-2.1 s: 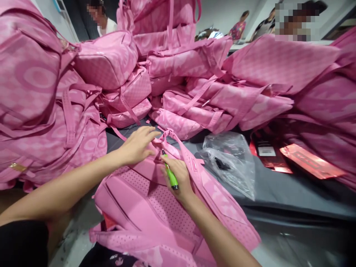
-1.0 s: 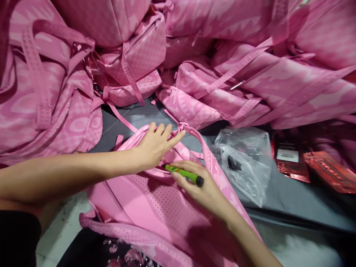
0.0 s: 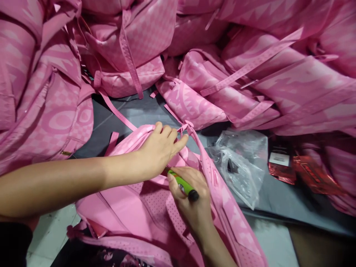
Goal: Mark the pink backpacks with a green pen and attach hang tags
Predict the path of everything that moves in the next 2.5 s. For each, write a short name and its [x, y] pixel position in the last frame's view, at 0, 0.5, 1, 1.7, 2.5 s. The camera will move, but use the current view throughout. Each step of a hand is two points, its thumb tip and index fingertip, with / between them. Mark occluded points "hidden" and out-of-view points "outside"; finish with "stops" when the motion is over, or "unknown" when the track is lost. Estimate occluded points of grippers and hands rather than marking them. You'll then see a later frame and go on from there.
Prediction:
green pen: [183, 185] [182, 186] [181, 184] [175, 191] [157, 184]
pink patterned backpack: [164, 208] [161, 201] [159, 202] [173, 214] [172, 212]
left hand: [167, 153]/[186, 136] [165, 154]/[184, 137] [165, 153]/[182, 138] [139, 166]/[172, 129] [132, 154]/[147, 122]
right hand: [173, 177]/[171, 174] [168, 179]/[169, 175] [171, 178]/[170, 175] [166, 185]/[165, 183] [150, 183]/[148, 173]

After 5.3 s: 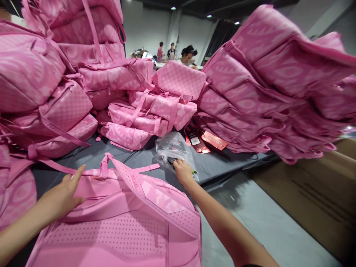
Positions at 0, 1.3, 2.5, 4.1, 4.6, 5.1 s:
green pen: [192, 171] [119, 184] [100, 198] hidden hidden hidden
pink patterned backpack: [120, 222] [86, 265] [91, 227] hidden hidden hidden
left hand: [80, 189]/[81, 167] [78, 203]/[81, 188] [70, 217]/[63, 199] unknown
right hand: [176, 165]/[174, 165] [105, 187]/[99, 191] [103, 198]/[101, 205] unknown

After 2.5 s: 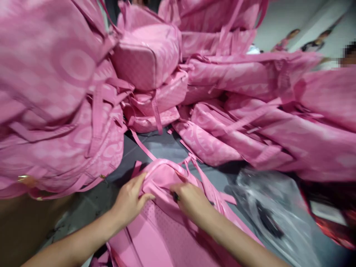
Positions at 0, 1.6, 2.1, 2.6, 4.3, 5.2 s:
green pen: [175, 196] hidden hidden [69, 13] [250, 71] hidden
pink patterned backpack: [147, 48] [147, 48] [147, 48] hidden [188, 71] [176, 197]

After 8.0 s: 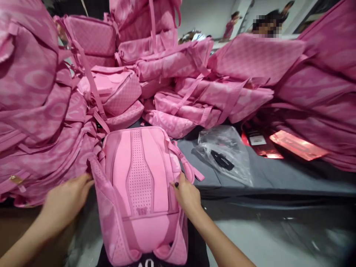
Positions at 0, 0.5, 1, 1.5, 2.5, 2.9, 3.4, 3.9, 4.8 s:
green pen: [176, 185] [171, 190] [188, 177] [176, 170] [173, 168] [219, 167] [223, 167] [211, 162] hidden
pink patterned backpack: [142, 193] [134, 196] [132, 183] [132, 178] [133, 175] [128, 171] [130, 174] [132, 183] [159, 187]
black hang tag: [222, 159] [222, 159] [222, 159] [222, 159] [222, 159] [222, 159] [218, 160] [192, 157] hidden
left hand: [107, 180]/[106, 177] [162, 159]/[155, 155] [156, 170]/[155, 159] [157, 167]/[153, 165] [156, 166]/[153, 164] [156, 164]/[153, 164] [156, 162]/[154, 163] [152, 158]/[150, 150] [145, 168]/[135, 164]
right hand: [173, 184]/[179, 178] [172, 188]/[174, 185] [190, 162]/[179, 163] [166, 163]/[168, 167] [163, 162]/[165, 165] [209, 160]/[207, 162] [229, 171]/[225, 170] [197, 158]/[198, 160] unknown

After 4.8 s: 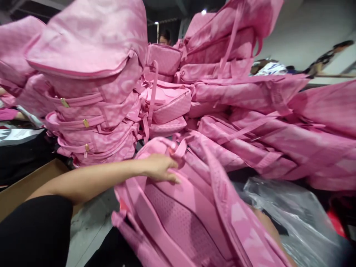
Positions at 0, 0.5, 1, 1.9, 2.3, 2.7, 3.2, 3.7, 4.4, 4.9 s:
green pen: hidden hidden [222, 205] [167, 204] [166, 198] [169, 203] [166, 199] [194, 191] [175, 193] [172, 190]
pink patterned backpack: [192, 211] [170, 203] [164, 210] [175, 218] [172, 214] [173, 210] [172, 203] [168, 203] [173, 203] [172, 201]
left hand: [181, 184]/[171, 175] [178, 198]/[167, 192] [165, 184]/[162, 186] [161, 183]/[178, 162] [163, 175]/[175, 160] [164, 174]/[175, 161] [168, 171]/[186, 163] [169, 174]/[183, 161] [169, 173]/[182, 162] [170, 172]/[181, 161]

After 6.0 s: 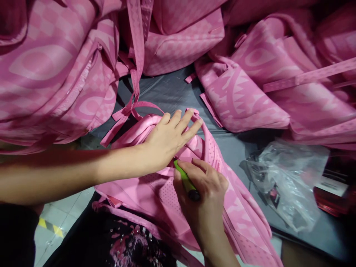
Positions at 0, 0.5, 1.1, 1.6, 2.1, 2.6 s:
green pen: [186, 180] [186, 180] [173, 176] [174, 171] [166, 169] [166, 171]
pink patterned backpack: [181, 193] [188, 195] [194, 206] [196, 202] [192, 201] [190, 201]
left hand: [178, 140]/[199, 121] [160, 145]/[187, 116] [147, 146]/[179, 116] [155, 147]/[185, 120] [149, 136]/[181, 119] [148, 136]/[181, 119]
right hand: [175, 170]/[175, 163] [177, 171]/[175, 165] [165, 170]/[164, 161] [162, 165]/[162, 157] [159, 167]/[159, 158] [156, 166]/[156, 158]

